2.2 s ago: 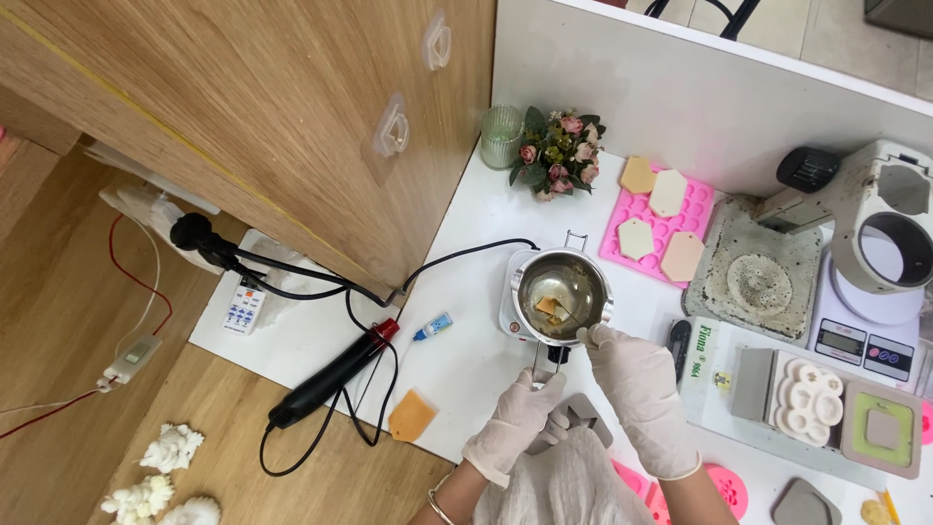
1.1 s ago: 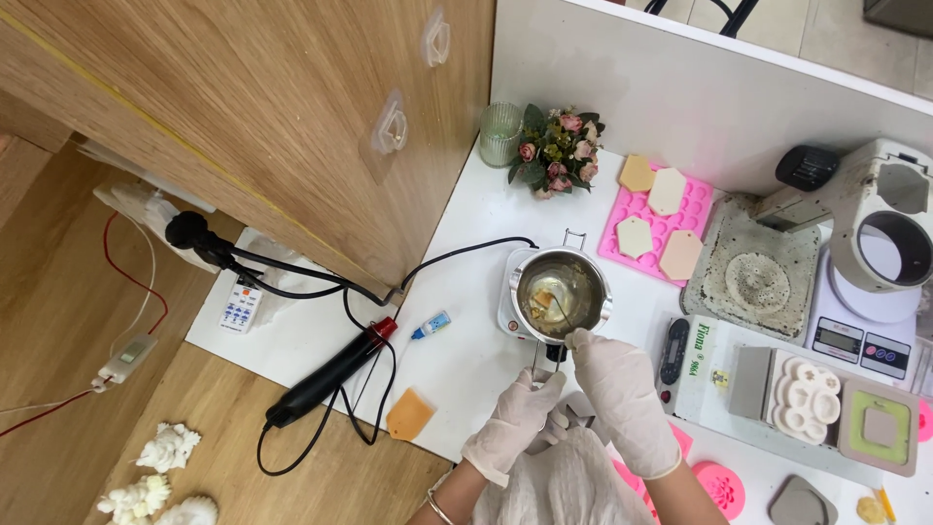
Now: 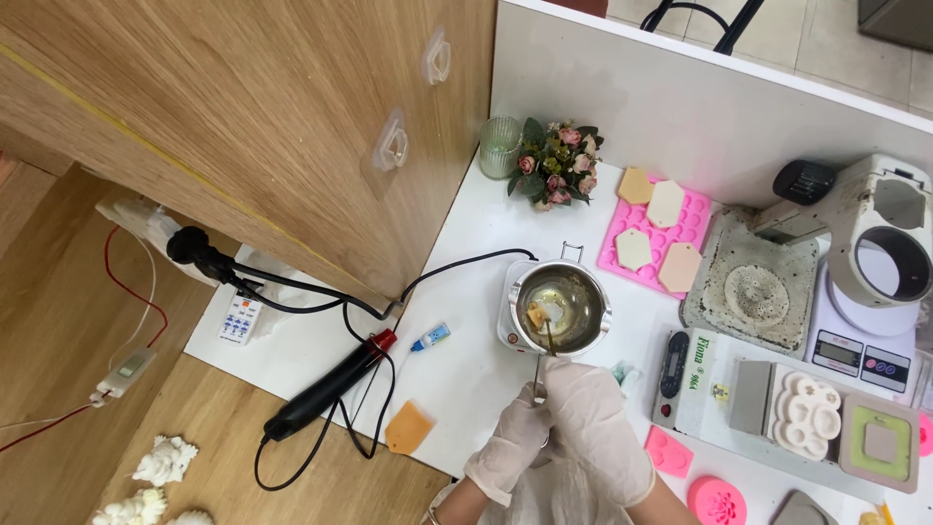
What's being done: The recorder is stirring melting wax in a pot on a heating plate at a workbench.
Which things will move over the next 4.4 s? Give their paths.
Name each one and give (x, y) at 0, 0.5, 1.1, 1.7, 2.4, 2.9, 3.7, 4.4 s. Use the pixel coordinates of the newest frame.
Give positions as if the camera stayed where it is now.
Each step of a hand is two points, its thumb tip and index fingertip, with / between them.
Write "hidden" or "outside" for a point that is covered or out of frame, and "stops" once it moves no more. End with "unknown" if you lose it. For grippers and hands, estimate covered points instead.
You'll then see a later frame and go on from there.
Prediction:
thin metal stirring spoon: (550, 335) (548, 335) (554, 332) (571, 331) (554, 334) (541, 326) (564, 325) (578, 341)
right hand: (549, 428)/(555, 379) (549, 417)/(555, 376) (565, 393)/(568, 375) (585, 367)/(588, 363) (560, 403)/(557, 377) (546, 387)/(546, 362) (564, 391)/(569, 372) (586, 388)/(585, 373)

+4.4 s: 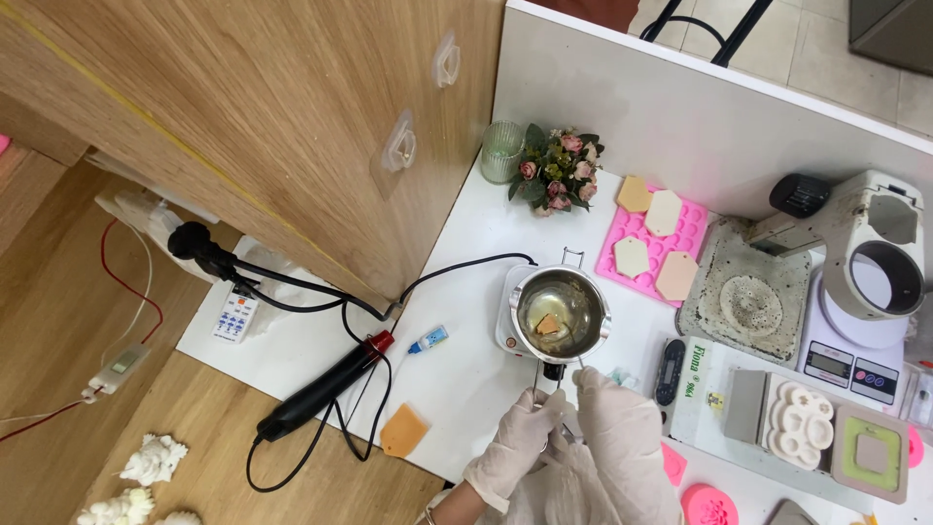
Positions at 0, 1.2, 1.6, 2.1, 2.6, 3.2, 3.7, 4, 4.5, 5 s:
thin metal stirring spoon: (574, 347) (545, 338) (553, 330) (570, 335) (563, 335) (547, 332) (570, 341) (567, 338) (594, 293) (593, 291)
right hand: (582, 394)/(581, 379) (570, 383)/(569, 377) (565, 372)/(565, 360) (585, 381)/(584, 371) (561, 384)/(561, 382) (547, 415)/(548, 372) (557, 393)/(560, 392) (571, 376)/(572, 364) (639, 300)/(637, 298) (643, 300)/(642, 304)

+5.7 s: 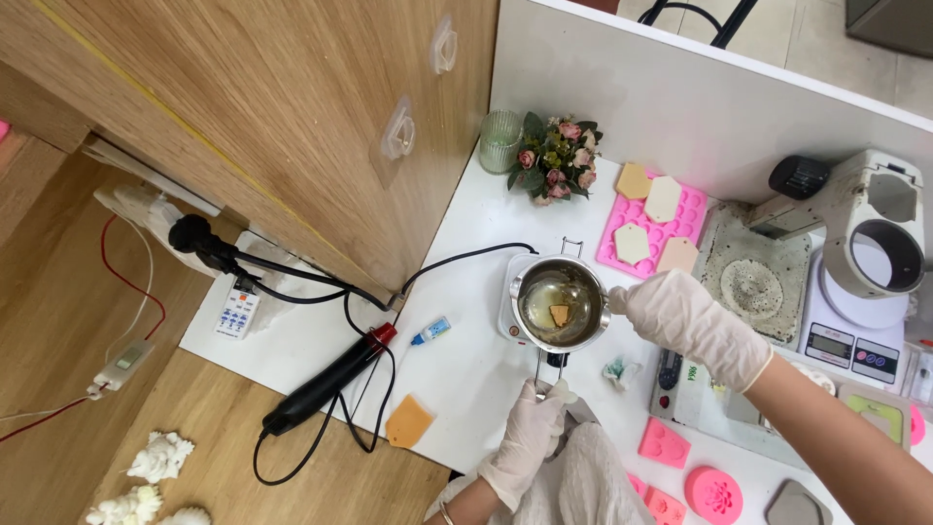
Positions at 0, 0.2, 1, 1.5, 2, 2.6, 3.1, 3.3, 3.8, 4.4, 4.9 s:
thin metal stirring spoon: (595, 298) (590, 285) (590, 329) (585, 330) (589, 311) (566, 334) (557, 315) (547, 339) (558, 327) (555, 336) (561, 321)
left hand: (565, 389)/(561, 398) (557, 391)/(555, 402) (566, 387)/(560, 399) (563, 386)/(560, 399) (562, 393)/(555, 399) (561, 386)/(556, 401) (555, 397)/(547, 396) stops
right hand: (624, 306)/(611, 299) (631, 294)/(626, 293) (612, 337)/(622, 339) (608, 340)/(616, 340) (606, 328)/(611, 334) (573, 368)/(580, 358) (560, 371)/(565, 357) (558, 385)/(563, 373) (554, 379)/(553, 371) (549, 374)/(548, 367) (550, 369)/(549, 364)

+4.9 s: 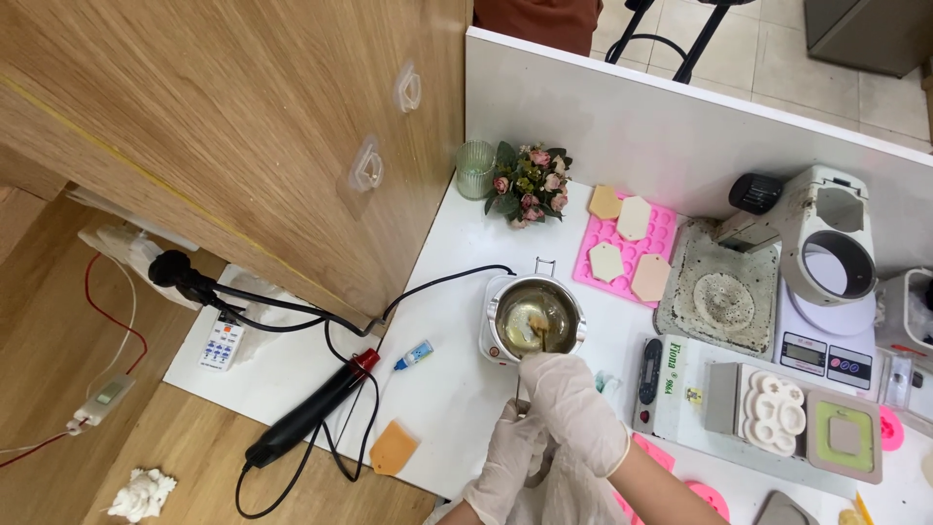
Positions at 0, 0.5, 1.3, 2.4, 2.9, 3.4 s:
thin metal stirring spoon: (544, 338) (541, 337) (539, 340) (523, 344) (520, 347) (538, 339)
right hand: (535, 386)/(534, 381) (525, 395)/(521, 386) (537, 403)/(533, 393) (532, 390)/(527, 381) (531, 397)/(527, 387) (565, 362)/(558, 360)

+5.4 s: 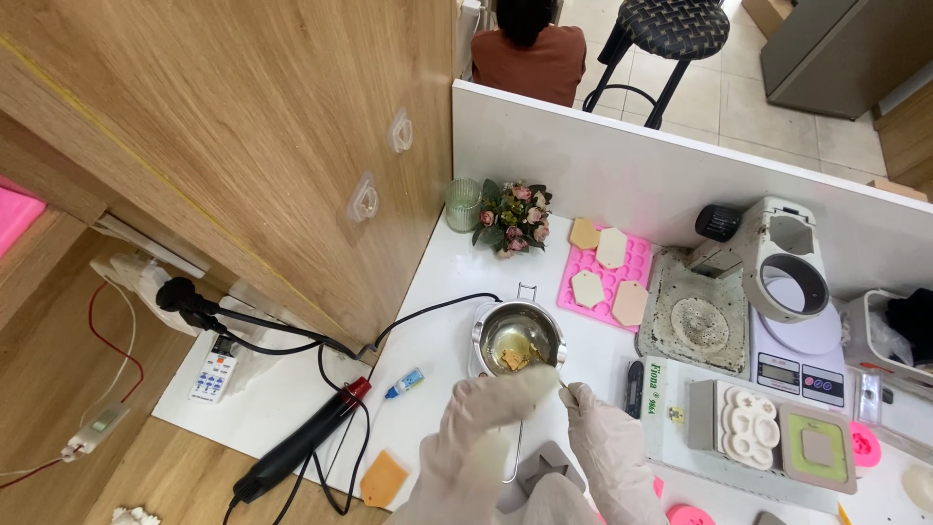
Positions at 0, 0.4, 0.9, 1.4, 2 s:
thin metal stirring spoon: (545, 365) (543, 372) (520, 353) (501, 335) hidden
left hand: (521, 486)/(501, 429) (509, 441)/(474, 424) (523, 429)/(521, 434) (519, 425)/(525, 436) (522, 417)/(539, 446)
right hand: (568, 401)/(572, 392) (563, 400)/(567, 395) (540, 396)/(539, 389) (525, 361)/(520, 359) (518, 339)/(516, 339)

